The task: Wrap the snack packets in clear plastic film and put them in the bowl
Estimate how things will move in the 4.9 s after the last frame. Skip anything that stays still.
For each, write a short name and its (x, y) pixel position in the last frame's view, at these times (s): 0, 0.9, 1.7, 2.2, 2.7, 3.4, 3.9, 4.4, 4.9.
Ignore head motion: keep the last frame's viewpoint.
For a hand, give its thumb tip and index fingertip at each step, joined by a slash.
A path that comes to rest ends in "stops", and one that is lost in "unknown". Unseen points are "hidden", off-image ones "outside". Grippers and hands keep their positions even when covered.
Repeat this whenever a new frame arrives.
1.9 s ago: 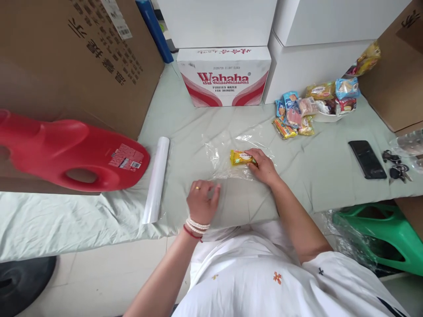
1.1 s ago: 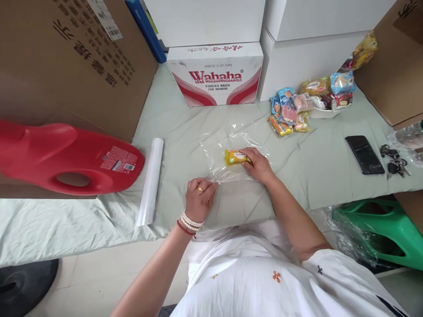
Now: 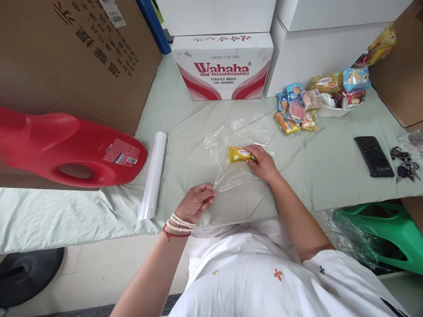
left hand: (218, 192)/(213, 195) (225, 168)/(217, 171) (212, 168)/(207, 172) (208, 173)/(202, 176) (200, 176)/(198, 177) (208, 170)/(208, 172) (200, 172)/(200, 174) (206, 158)/(201, 161) (196, 156)/(192, 157)

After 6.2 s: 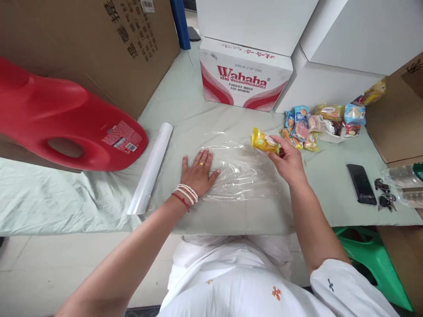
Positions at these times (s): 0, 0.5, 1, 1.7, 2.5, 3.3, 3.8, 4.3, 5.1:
yellow snack packet: (265, 143) (237, 160) (237, 160) (237, 160) (243, 163) (240, 168) stops
sheet of clear plastic film: (237, 169) (237, 169) (238, 165) (238, 156) (244, 157) (250, 170) (246, 173) stops
left hand: (218, 169)/(212, 152) (210, 173)/(207, 153) (204, 184)/(206, 184) (189, 140)/(188, 132) (241, 168)/(245, 158) (240, 177)/(246, 167) (235, 180)/(245, 168) stops
right hand: (267, 151)/(268, 138) (252, 174)/(249, 157) (270, 190)/(265, 191) (264, 156)/(263, 158) (267, 175)/(263, 162) (261, 179)/(254, 177) (225, 150)/(230, 153) (227, 148)/(232, 141) (229, 148)/(229, 140)

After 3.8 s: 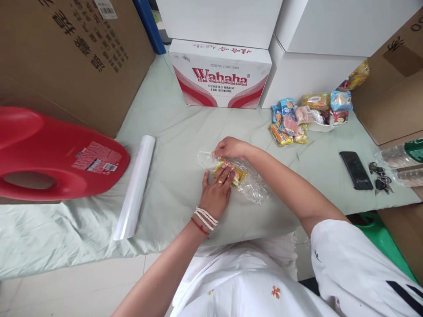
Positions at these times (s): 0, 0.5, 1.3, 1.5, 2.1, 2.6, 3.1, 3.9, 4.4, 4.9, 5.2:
yellow snack packet: (231, 173) (231, 173) (232, 174) (232, 174) (232, 172) (224, 173) (224, 173) (223, 172) (221, 174) stops
sheet of clear plastic film: (238, 176) (237, 176) (237, 174) (237, 174) (239, 171) (226, 168) (224, 162) (230, 171) (231, 173) (229, 170) (225, 171)
left hand: (227, 185)/(237, 171) (229, 185)/(237, 172) (228, 186)/(236, 172) (228, 186)/(236, 172) (229, 187)/(238, 173) (229, 186)/(236, 177) (220, 184)/(226, 177) (200, 162)/(200, 165) (209, 163)/(209, 165) (200, 166)/(200, 169) (199, 165)/(198, 169)
right hand: (213, 155)/(219, 158) (214, 154)/(220, 145) (216, 153)/(217, 145) (217, 147)/(220, 142) (251, 158)/(254, 157) (229, 179)/(227, 181) (222, 184)/(214, 178) (227, 182)/(221, 181) (227, 183)/(222, 185) (262, 171)/(259, 164) (244, 161)/(245, 162)

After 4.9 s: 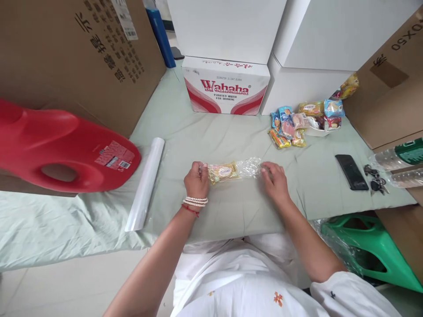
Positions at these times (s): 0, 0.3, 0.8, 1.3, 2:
yellow snack packet: (223, 172) (222, 171) (231, 173) stops
left hand: (205, 165)/(204, 168) (204, 164)/(203, 168) (208, 167)/(199, 161) (195, 215)/(192, 206) (194, 214)/(194, 204)
right hand: (262, 170)/(259, 164) (246, 161)/(246, 162) (268, 161)/(268, 164) (313, 134)/(314, 126) (333, 133)/(330, 130)

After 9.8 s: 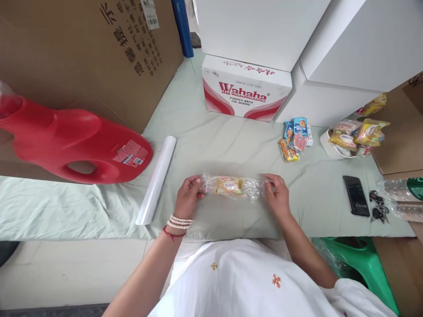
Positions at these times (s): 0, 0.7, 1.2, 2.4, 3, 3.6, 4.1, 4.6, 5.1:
yellow snack packet: (229, 186) (228, 186) (233, 185) (237, 184) (237, 184) (239, 186) (236, 187) (232, 185) (234, 184)
left hand: (202, 179)/(201, 178) (204, 177)/(204, 182) (206, 176)/(205, 182) (217, 185)/(216, 194) (216, 187)/(211, 192) (215, 188)/(210, 193) (214, 185)/(212, 189) (212, 183)/(211, 191) (206, 184)/(204, 187)
right hand: (265, 181)/(262, 176) (263, 174)/(264, 178) (267, 174)/(266, 176) (269, 174)/(268, 175) (269, 174)/(268, 175) (269, 172)/(269, 174) (246, 183)/(242, 176) (231, 190)/(228, 179) (232, 189)/(228, 179)

